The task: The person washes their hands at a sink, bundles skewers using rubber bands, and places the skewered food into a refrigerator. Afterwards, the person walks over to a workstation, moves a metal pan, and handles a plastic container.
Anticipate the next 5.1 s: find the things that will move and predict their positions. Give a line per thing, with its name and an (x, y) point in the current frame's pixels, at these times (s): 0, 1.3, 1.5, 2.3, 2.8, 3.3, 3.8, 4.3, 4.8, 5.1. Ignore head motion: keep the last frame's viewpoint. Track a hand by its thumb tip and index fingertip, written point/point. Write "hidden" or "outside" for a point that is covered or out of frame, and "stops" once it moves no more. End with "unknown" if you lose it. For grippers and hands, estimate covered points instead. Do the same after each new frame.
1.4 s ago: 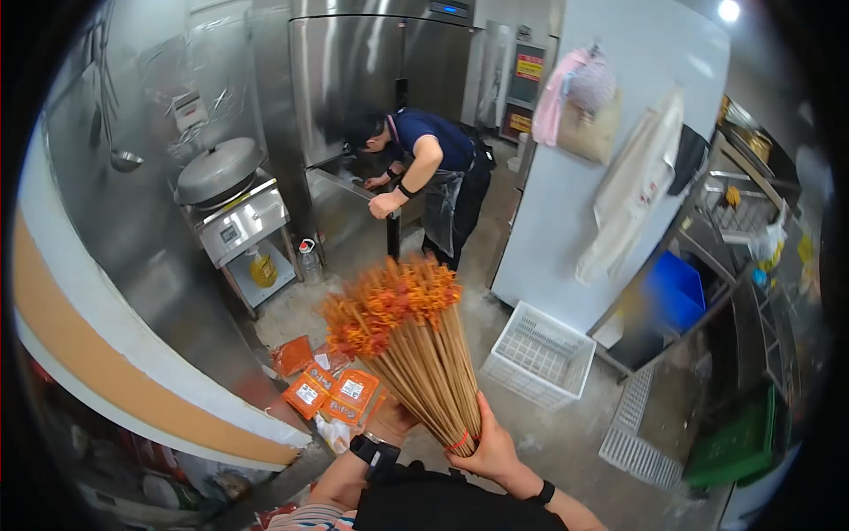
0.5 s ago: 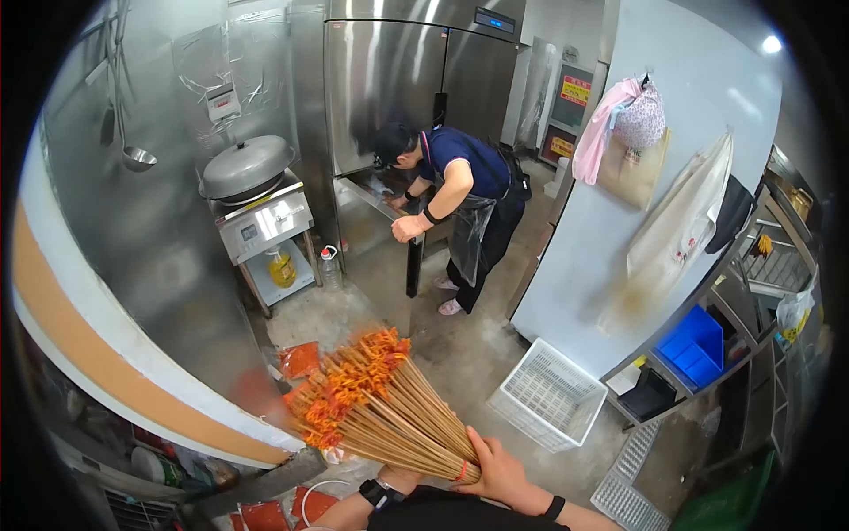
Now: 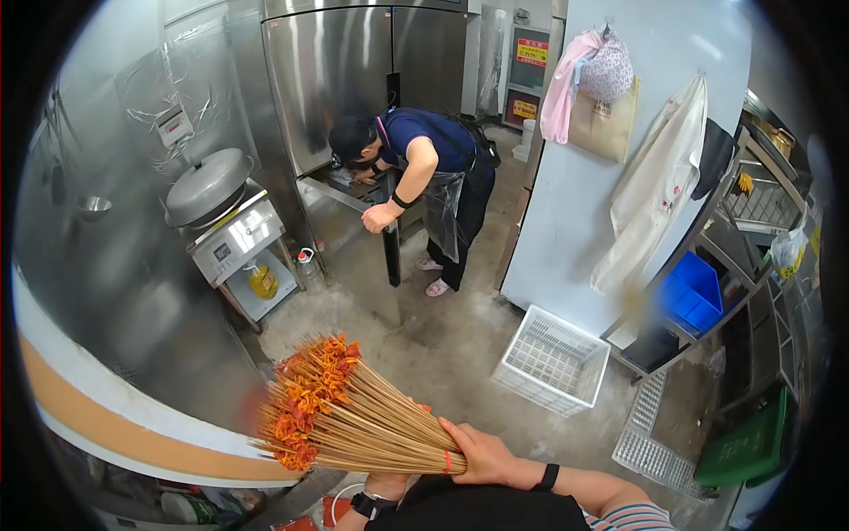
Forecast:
large red-banded bundle of food skewers: (356, 417) (360, 433) (357, 433) (359, 433) (362, 434) (366, 433) (357, 433) (335, 432) (315, 434) (312, 430)
right hand: (452, 471)/(444, 417) (447, 488)/(444, 436) (447, 488)/(442, 435) (450, 490)/(444, 437) (454, 490)/(448, 438) (455, 489)/(452, 438) (456, 492)/(447, 439) (433, 485)/(422, 431) (415, 479)/(400, 427) (412, 478)/(395, 428)

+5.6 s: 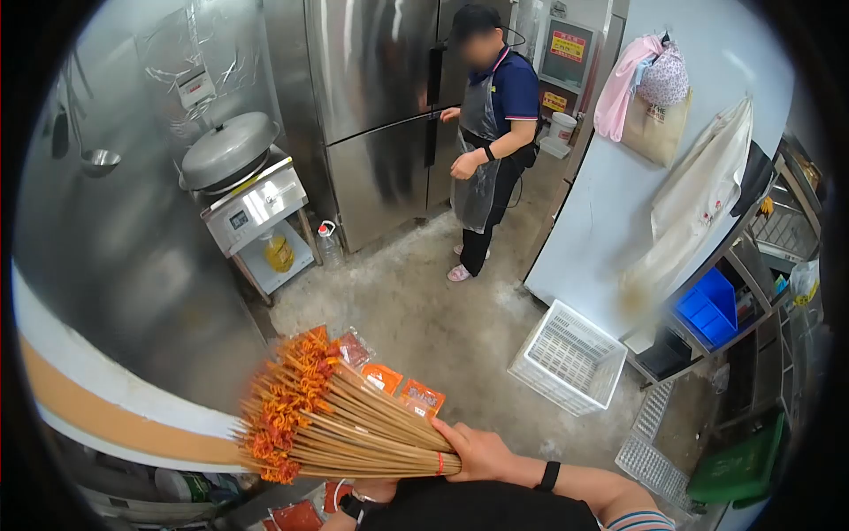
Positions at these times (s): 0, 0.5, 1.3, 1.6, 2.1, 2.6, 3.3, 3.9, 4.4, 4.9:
large red-banded bundle of food skewers: (342, 422) (399, 314) (531, 155) (525, 142) (508, 123) (509, 120) (505, 139) (480, 170) (453, 176) (460, 166)
stainless steel refrigerator door: hidden hidden hidden hidden (551, 177) (551, 177) (551, 177) (551, 177) (489, 194) (466, 180)
left hand: (407, 458)/(397, 433) (457, 358)/(450, 337) (539, 160)/(553, 165) (530, 140)/(543, 144) (513, 124)/(525, 127) (510, 119)/(520, 124) (506, 143)/(503, 152) (526, 157)/(534, 163) (512, 165)/(521, 170) (476, 149)/(472, 151)
right hand: (448, 470)/(435, 415) (485, 368)/(483, 314) (544, 203)/(564, 187) (540, 185)/(556, 167) (522, 154)/(536, 144) (501, 146)/(522, 142) (482, 151)/(504, 153) (457, 154)/(461, 171) (455, 159)/(448, 170) (464, 147)/(459, 156)

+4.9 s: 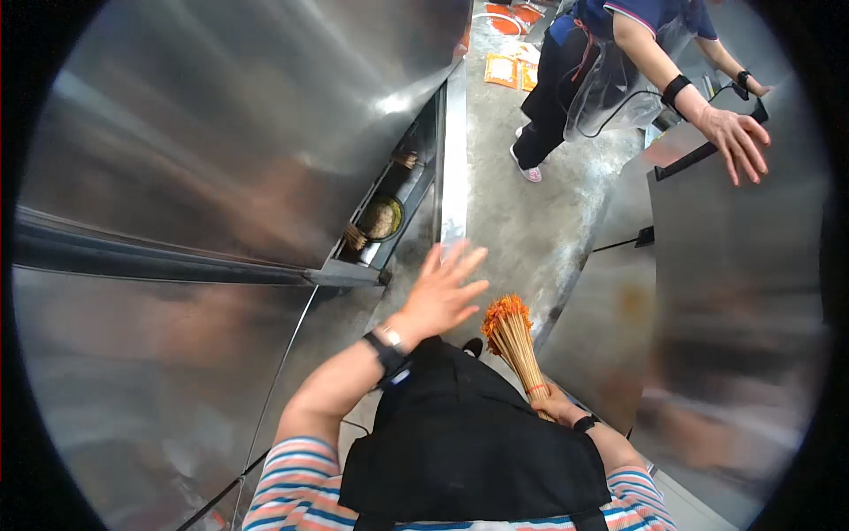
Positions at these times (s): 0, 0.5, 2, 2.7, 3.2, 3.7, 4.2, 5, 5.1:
large red-banded bundle of food skewers: (517, 350) (525, 381) (421, 262) (352, 216) (347, 200) (329, 207) (327, 216) (339, 219) (339, 219)
smaller bundle of bamboo skewers: (354, 236) (354, 236) (354, 236) (345, 246) (339, 253) (322, 254) (312, 255) (319, 227) (318, 225)
stainless steel refrigerator door: (451, 179) (501, 202) (533, 233) stops
left hand: (471, 304)/(475, 278) (597, 294)/(599, 269) (353, 265)/(361, 262) (349, 250)/(357, 245) (343, 254)/(346, 259) (332, 259)/(336, 263) (325, 252)/(329, 258) (345, 232)/(348, 233) (346, 229)/(348, 230)
right hand: (529, 402)/(533, 383) (536, 416)/(546, 380) (489, 311)/(491, 270) (390, 252)/(388, 215) (388, 229)/(381, 201) (364, 225)/(349, 205) (367, 242)/(356, 219) (396, 262)/(395, 247) (406, 270)/(406, 256)

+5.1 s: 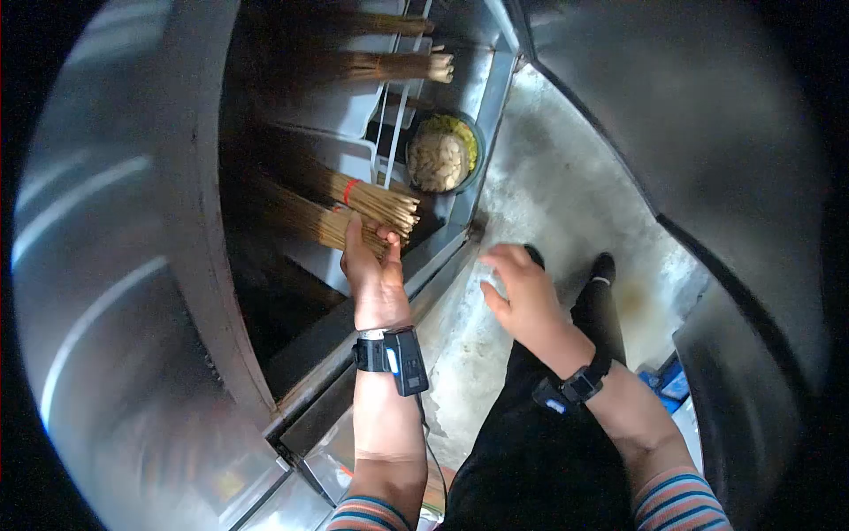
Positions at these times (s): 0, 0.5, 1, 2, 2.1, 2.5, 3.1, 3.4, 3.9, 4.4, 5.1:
smaller bundle of bamboo skewers: (305, 216) (310, 222) (344, 231) stops
stainless steel refrigerator door: (690, 153) (690, 153) (668, 99) (601, 100) (593, 97) (581, 109) (538, 73) (515, 63) hidden hidden (600, 189)
left hand: (351, 215)/(359, 212) (390, 239)/(333, 222) (462, 408)/(459, 394) (419, 461)/(422, 453) (420, 453)/(422, 446) (424, 464)/(426, 455) (377, 490)/(378, 484) (449, 504)/(455, 500) (486, 469)/(491, 465) unknown
right hand: (487, 282)/(483, 252) (585, 388)/(586, 364) unknown

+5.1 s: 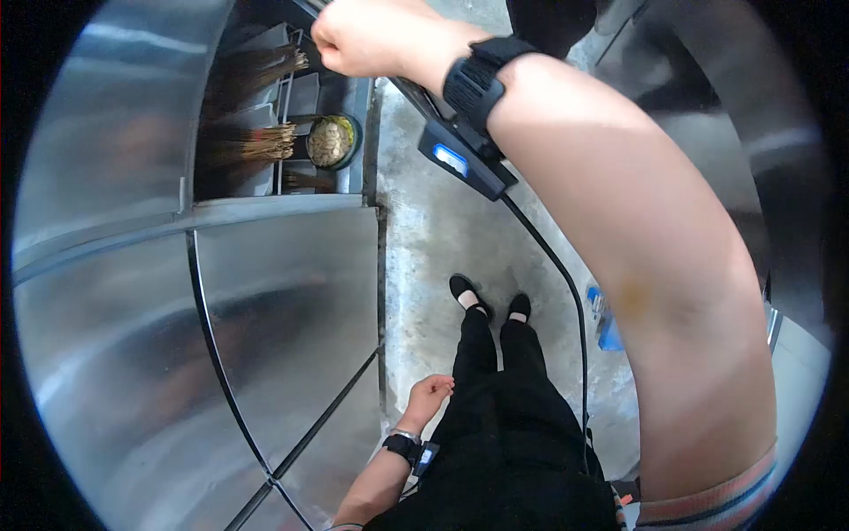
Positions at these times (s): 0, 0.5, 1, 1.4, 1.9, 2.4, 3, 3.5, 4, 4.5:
stainless steel refrigerator door: (405, 86) (268, 15) (258, 26) (294, 36) (454, 109) (439, 103) (439, 83) (445, 67) (451, 65) (429, 47)
left hand: (448, 383)/(452, 378) (427, 368)/(431, 362) (397, 341)/(405, 338) (387, 256)/(391, 255) (348, 165)/(353, 165) (334, 155)/(338, 157) (343, 151)/(342, 151) (334, 148)/(337, 149) (336, 157)/(338, 162) (344, 164)/(348, 164)
right hand: (340, 48)/(338, 44) (318, 62)/(305, 25) (324, 63)/(310, 25) (367, 30)/(333, 4) (421, 71)/(426, 54) (415, 119)/(422, 109) (421, 100)/(428, 91) (427, 70)/(434, 62) (439, 50)/(447, 43) (444, 27)/(451, 20)

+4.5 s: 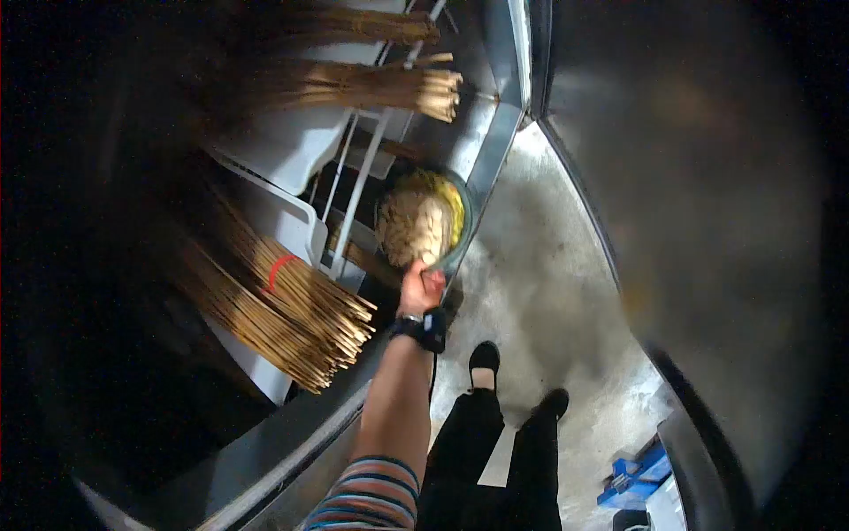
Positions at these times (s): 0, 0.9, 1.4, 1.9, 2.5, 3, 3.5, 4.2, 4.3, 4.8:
stainless steel refrigerator door: (690, 232) hidden hidden (707, 230) (722, 345) (494, 421) (381, 384) (381, 384) (381, 384) hidden
stainless steel refrigerator door: (299, 491) (299, 491) (299, 491) (299, 491) (299, 491) (299, 491) (315, 505) (451, 508) (451, 508) (436, 512)

